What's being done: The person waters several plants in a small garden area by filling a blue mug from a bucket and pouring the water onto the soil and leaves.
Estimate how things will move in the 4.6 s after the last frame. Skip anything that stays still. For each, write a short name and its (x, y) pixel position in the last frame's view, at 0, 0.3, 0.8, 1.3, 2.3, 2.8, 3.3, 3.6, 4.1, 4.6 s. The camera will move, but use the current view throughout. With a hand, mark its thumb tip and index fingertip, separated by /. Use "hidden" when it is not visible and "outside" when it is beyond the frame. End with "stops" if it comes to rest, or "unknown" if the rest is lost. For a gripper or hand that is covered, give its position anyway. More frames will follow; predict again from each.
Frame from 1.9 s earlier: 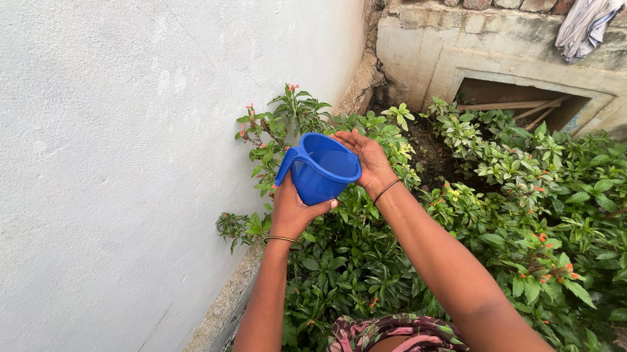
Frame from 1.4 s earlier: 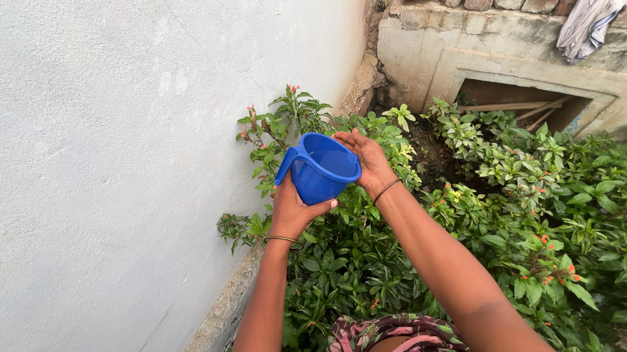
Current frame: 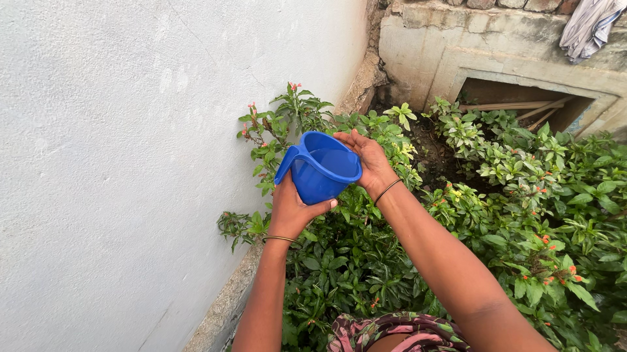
blue plastic mug: (322, 168) (324, 169) (329, 168) (350, 176) (409, 187) (425, 185) (444, 186) (460, 188) (489, 193) (513, 197)
left hand: (336, 204)/(299, 156) (337, 204)/(297, 151) (341, 204)/(300, 151) (361, 212)/(326, 163) (417, 228)/(379, 162) (430, 225)/(396, 164) (450, 230)/(414, 167) (465, 232)/(431, 167) (492, 240)/(459, 168) (516, 247)/(483, 174)
right hand: (355, 130)/(337, 136) (356, 129)/(337, 134) (360, 129)/(342, 136) (377, 141)/(358, 147) (431, 156)/(412, 161) (445, 154)/(423, 155) (462, 156)/(443, 157) (474, 158)/(455, 160) (497, 164)/(480, 166) (517, 166)/(500, 168)

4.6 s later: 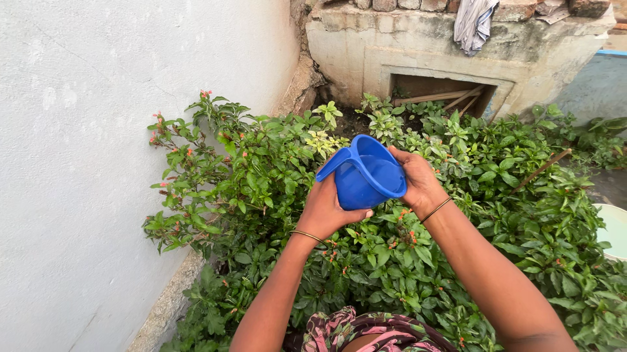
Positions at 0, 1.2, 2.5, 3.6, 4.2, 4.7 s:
blue plastic mug: (366, 173) (433, 171) (522, 187) (555, 191) (538, 186) (479, 171)
left hand: (371, 216)/(343, 155) (429, 220)/(407, 143) (506, 238)/(496, 150) (536, 243)/(536, 154) (520, 238)/(515, 150) (471, 220)/(455, 139)
right hand: (392, 147)/(378, 150) (458, 146)/(441, 145) (548, 165)/(527, 163) (579, 175)/(561, 169) (565, 168)/(546, 162) (507, 152)/(488, 147)

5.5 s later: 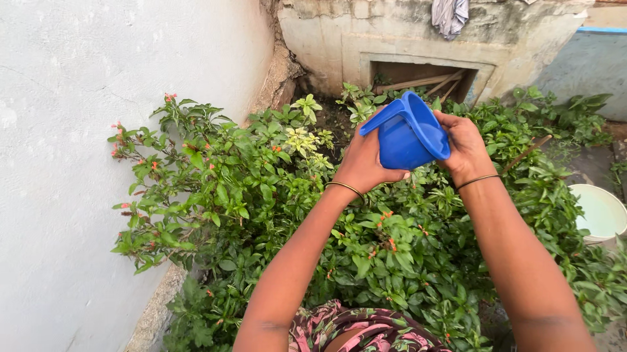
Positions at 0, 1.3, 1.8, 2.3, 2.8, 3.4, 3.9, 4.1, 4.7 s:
blue plastic mug: (409, 133) (306, 104) (288, 98) (278, 99) (298, 108) (331, 131) (377, 155) (402, 166) (471, 186)
left hand: (406, 179)/(384, 105) (308, 146)/(284, 83) (293, 137)/(262, 75) (283, 139)/(253, 78) (299, 149)/(273, 87) (326, 175)/(312, 105) (369, 201)/(356, 127) (391, 212)/(382, 135) (453, 233)/(456, 151)
right hand: (436, 111)/(423, 111) (337, 90)/(324, 90) (321, 83)/(309, 86) (311, 84)/(300, 86) (329, 96)/(314, 92) (364, 122)/(349, 114) (407, 146)/(391, 139) (430, 156)/(413, 150) (494, 174)/(475, 169)

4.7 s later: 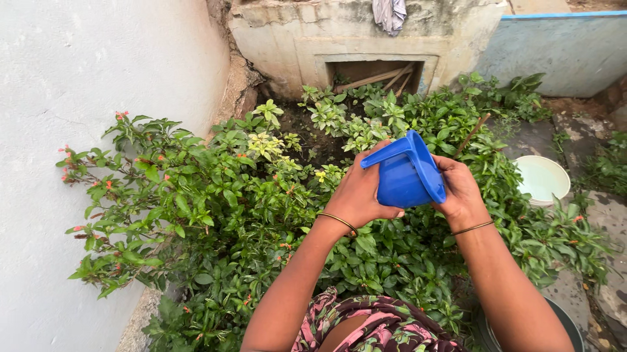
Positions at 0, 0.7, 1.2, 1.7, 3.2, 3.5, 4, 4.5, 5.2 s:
blue plastic mug: (409, 171) (450, 177) (488, 183) (495, 189) (418, 206) (406, 206) (370, 209) (322, 213) (260, 224)
left hand: (400, 218)/(390, 141) (438, 224)/(431, 147) (473, 231)/(472, 146) (478, 239)/(480, 155) (410, 255)/(400, 175) (399, 255)/(389, 175) (367, 258)/(348, 178) (321, 261)/(300, 184) (263, 273)/(233, 197)
right hand: (432, 156)/(415, 154) (473, 163)/(456, 159) (513, 172)/(492, 161) (519, 174)/(500, 167) (445, 188)/(429, 179) (434, 186)/(417, 178) (400, 186)/(385, 179) (360, 183)/(344, 180) (310, 192)/(294, 186)

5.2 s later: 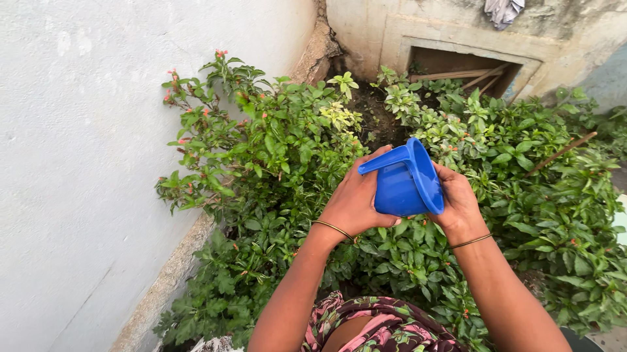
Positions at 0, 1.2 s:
blue plastic mug: (407, 179) (329, 179)
left hand: (395, 225)/(388, 147) (328, 226)/(304, 152)
right hand: (433, 167)/(416, 158) (359, 157)/(343, 154)

